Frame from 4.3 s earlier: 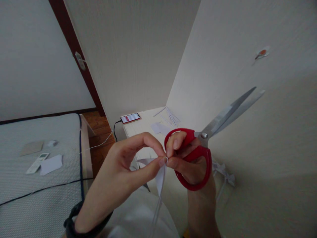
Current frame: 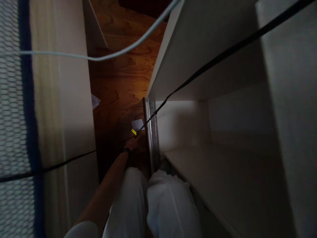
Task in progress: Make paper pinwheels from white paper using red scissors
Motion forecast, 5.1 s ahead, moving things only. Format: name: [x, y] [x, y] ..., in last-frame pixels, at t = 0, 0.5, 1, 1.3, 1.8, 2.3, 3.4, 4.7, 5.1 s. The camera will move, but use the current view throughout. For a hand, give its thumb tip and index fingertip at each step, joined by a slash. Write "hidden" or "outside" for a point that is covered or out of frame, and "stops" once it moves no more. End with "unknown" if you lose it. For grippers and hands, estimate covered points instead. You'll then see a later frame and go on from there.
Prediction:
slit white paper square: [138, 125] [141, 138] hidden hidden hidden hidden hidden hidden hidden

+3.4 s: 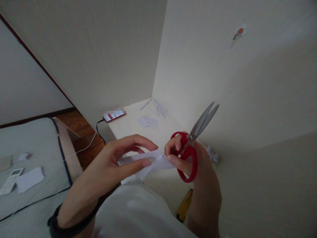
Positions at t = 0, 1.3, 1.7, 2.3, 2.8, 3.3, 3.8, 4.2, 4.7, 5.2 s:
red-handled scissors: [191, 138] [194, 137] [199, 143] [213, 144] [210, 144] [183, 161] [167, 156] [167, 153] [178, 155] [180, 142]
slit white paper square: [148, 165] [147, 183] [148, 178] [147, 175] [147, 174] [146, 169] [145, 169] [145, 169] [144, 169] [150, 174]
left hand: [153, 159]/[157, 151] [158, 161]/[158, 166] [163, 156]/[162, 159] [165, 155]/[164, 158] [165, 154]/[163, 157] [155, 148]/[154, 152] [154, 153]/[155, 153] [150, 153]/[155, 154] [155, 151]/[157, 152] [163, 155]/[162, 159]
right hand: [166, 157]/[178, 152] [163, 162]/[179, 156] [163, 157]/[181, 156] [168, 152]/[188, 157] [167, 152]/[185, 155] [171, 169]/[170, 157] [160, 159]/[167, 157] [163, 157]/[170, 157] [164, 155]/[177, 159] [165, 151]/[165, 142]

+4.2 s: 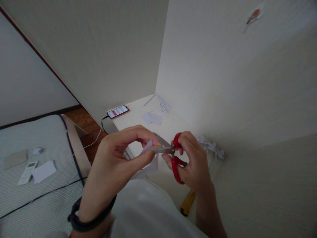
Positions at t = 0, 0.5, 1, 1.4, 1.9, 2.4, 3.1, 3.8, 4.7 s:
red-handled scissors: [172, 150] [183, 151] [186, 138] [191, 141] [193, 143] [191, 144] [191, 140] [192, 139] [187, 141]
slit white paper square: [149, 165] [148, 165] [155, 171] [159, 169] [162, 165] [161, 164] [157, 169] [156, 173] [158, 149]
left hand: [153, 149]/[160, 151] [159, 148]/[161, 149] [168, 152]/[167, 156] [170, 152]/[170, 154] [170, 149]/[170, 147] [171, 148]/[170, 146] [168, 154]/[167, 139] [146, 151]/[140, 128] [158, 170]/[155, 128]
right hand: [167, 154]/[175, 154] [169, 151]/[183, 156] [170, 148]/[170, 139] [168, 159]/[178, 152] [169, 155]/[178, 155] [168, 157]/[178, 156] [167, 152]/[175, 152] [168, 149]/[173, 150] [160, 146]/[163, 148]

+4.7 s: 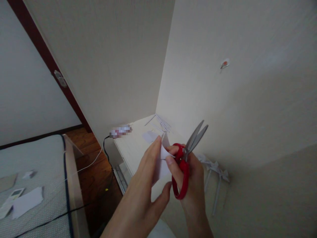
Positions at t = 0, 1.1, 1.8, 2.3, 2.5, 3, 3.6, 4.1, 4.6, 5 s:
red-handled scissors: [185, 151] [182, 156] [190, 150] [190, 149] [183, 156] [187, 169] [189, 148] [193, 151] stops
slit white paper square: [164, 159] [152, 152] [151, 175] [157, 181] [158, 183] [159, 190] [160, 196] stops
left hand: [164, 180]/[163, 142] [144, 146]/[136, 118] [158, 153]/[156, 158] [161, 159]/[161, 163] [163, 161]/[165, 165] [166, 158]/[166, 166] [165, 165]/[169, 171] [165, 163]/[168, 170] [166, 164]/[169, 170] [165, 164]/[167, 168]
right hand: [166, 157]/[168, 157] [172, 159]/[175, 161] [173, 154]/[174, 155] [170, 155]/[174, 158] [168, 156]/[171, 158] [170, 160]/[170, 163] [168, 158]/[173, 159] [169, 164]/[177, 161] [169, 165]/[178, 162] [167, 167]/[177, 163]

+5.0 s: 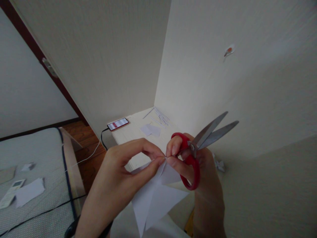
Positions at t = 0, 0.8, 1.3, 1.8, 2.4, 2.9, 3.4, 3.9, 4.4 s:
red-handled scissors: [193, 147] [189, 150] [216, 136] [200, 144] [208, 152] [214, 157] [217, 158] [210, 154] [204, 148]
slit white paper square: [156, 190] [154, 169] [159, 185] [167, 196] [165, 194] [168, 199] [169, 209] [162, 208] [165, 205]
left hand: [161, 159]/[163, 163] [158, 154]/[162, 157] [157, 157]/[158, 163] [165, 163]/[165, 167] [163, 162]/[167, 168] [170, 164]/[173, 169] [177, 167]/[177, 170] [174, 162]/[176, 169] [170, 165]/[175, 170]
right hand: [163, 162]/[174, 157] [166, 156]/[174, 154] [202, 148]/[196, 148] [165, 172]/[181, 159] [163, 168]/[185, 161] [172, 169]/[188, 164] [172, 183]/[189, 169] [166, 175]/[184, 167] [165, 164]/[180, 157]

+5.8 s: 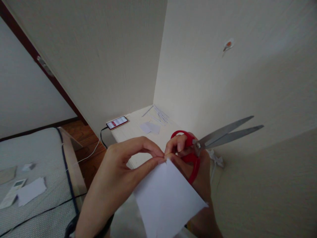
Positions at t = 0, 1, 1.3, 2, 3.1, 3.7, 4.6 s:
red-handled scissors: [197, 145] [197, 152] [187, 138] [163, 156] [163, 154] [189, 141] [180, 141]
slit white paper square: [166, 197] [160, 188] [150, 200] [156, 193] [153, 193] [157, 189] [154, 180]
left hand: [163, 159]/[165, 162] [156, 155]/[162, 156] [154, 157]/[159, 163] [154, 157]/[158, 155] [147, 154]/[157, 155] [151, 151]/[155, 154] [157, 152]/[163, 153]
right hand: [164, 155]/[180, 155] [164, 150]/[177, 154] [185, 157]/[174, 149] [162, 161]/[165, 159] [168, 157]/[171, 158] [172, 145]/[177, 155] [156, 156]/[166, 148]

